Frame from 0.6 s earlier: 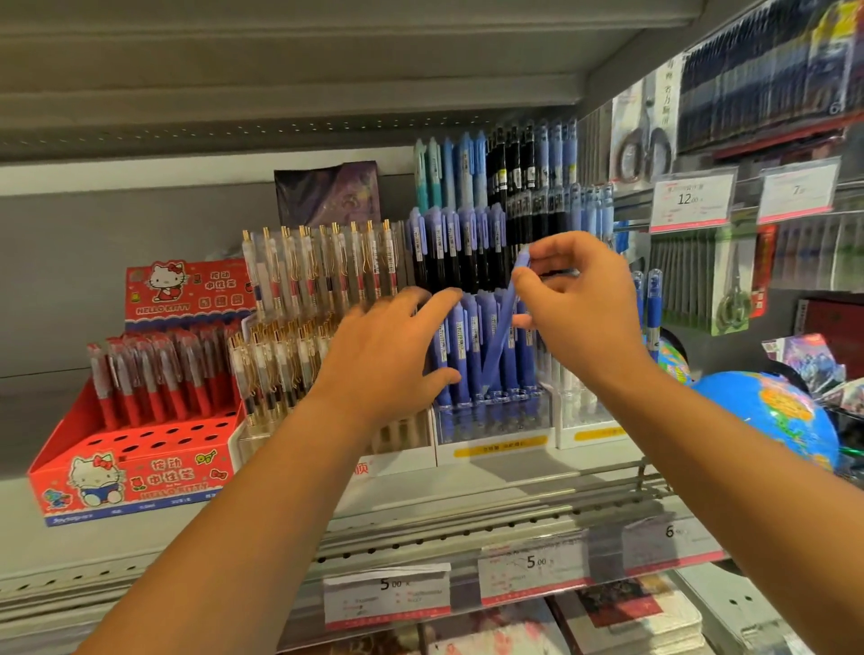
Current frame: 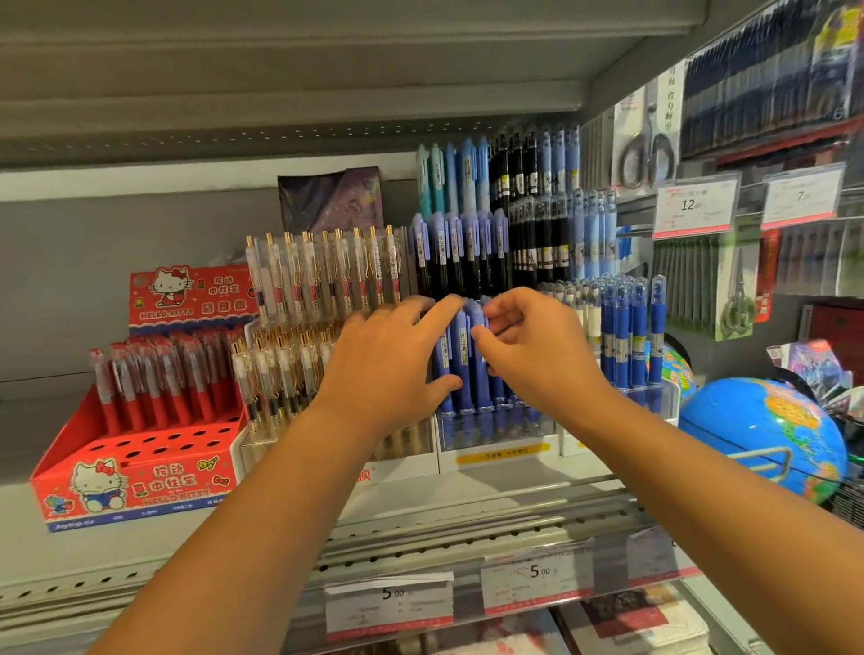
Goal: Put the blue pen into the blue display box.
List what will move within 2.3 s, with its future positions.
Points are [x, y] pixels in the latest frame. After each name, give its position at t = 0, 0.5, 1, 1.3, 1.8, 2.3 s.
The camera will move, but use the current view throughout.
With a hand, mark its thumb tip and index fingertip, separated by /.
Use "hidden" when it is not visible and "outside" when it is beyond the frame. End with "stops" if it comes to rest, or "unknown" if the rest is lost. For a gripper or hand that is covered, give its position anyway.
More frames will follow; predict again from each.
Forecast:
left hand: [463, 374]/[457, 284] [483, 367]/[455, 284] [482, 356]/[444, 278] [298, 330]/[241, 294] [272, 362]/[280, 355] [78, 473]/[92, 472]
right hand: [476, 322]/[482, 312] [476, 329]/[483, 283] [468, 338]/[477, 284] [404, 368]/[405, 293] [370, 384]/[386, 301] [196, 424]/[214, 330]

